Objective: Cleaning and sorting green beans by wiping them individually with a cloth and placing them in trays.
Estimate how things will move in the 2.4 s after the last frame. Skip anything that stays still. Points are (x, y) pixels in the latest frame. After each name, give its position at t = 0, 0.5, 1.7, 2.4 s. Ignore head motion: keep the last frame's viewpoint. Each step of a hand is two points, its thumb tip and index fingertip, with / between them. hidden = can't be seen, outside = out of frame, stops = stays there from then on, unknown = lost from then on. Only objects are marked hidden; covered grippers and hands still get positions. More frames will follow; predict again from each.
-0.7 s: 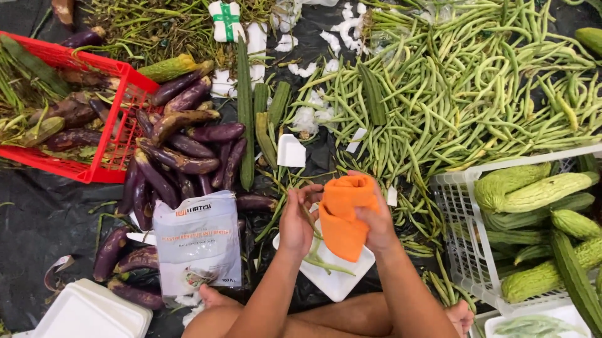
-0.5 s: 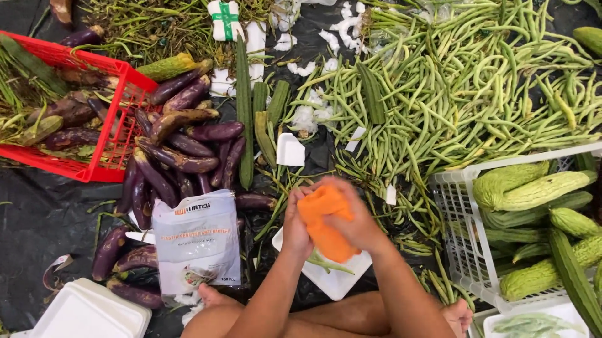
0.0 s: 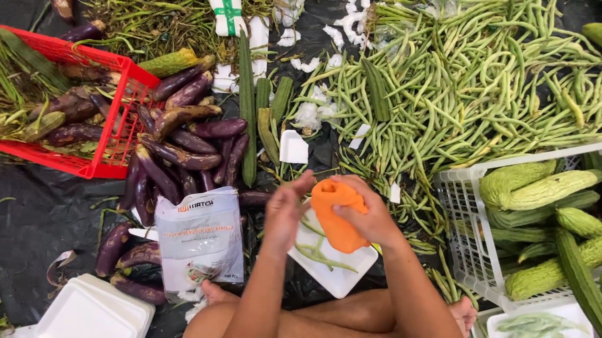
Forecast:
orange cloth: (340, 215) (334, 219) (324, 221) (315, 225)
left hand: (287, 191)/(304, 185) (274, 189)/(292, 181) (301, 191)/(307, 197) (293, 191)/(302, 193)
right hand: (331, 212)/(329, 184) (326, 220)/(323, 191) (316, 225)/(322, 189) (314, 237)/(309, 201)

